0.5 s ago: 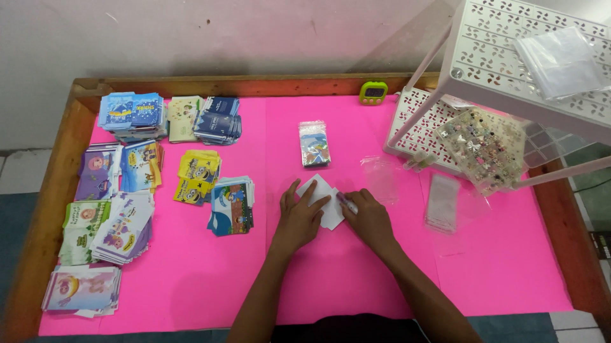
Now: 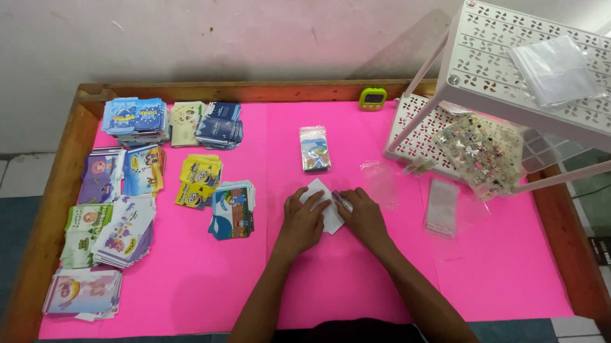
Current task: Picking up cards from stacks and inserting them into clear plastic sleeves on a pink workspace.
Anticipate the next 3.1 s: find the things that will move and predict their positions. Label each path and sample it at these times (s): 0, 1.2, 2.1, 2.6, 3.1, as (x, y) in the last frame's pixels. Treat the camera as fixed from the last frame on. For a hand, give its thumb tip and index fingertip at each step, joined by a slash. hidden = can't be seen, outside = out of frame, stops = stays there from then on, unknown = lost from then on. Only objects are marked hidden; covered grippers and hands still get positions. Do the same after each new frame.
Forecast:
small purple and white glue stick: (343, 201) (351, 221) (353, 220) (349, 234) (346, 208)
right hand: (339, 206)/(343, 198) (344, 224)/(350, 215) (346, 224)/(352, 216) (341, 238)/(348, 231) (339, 212)/(346, 206)

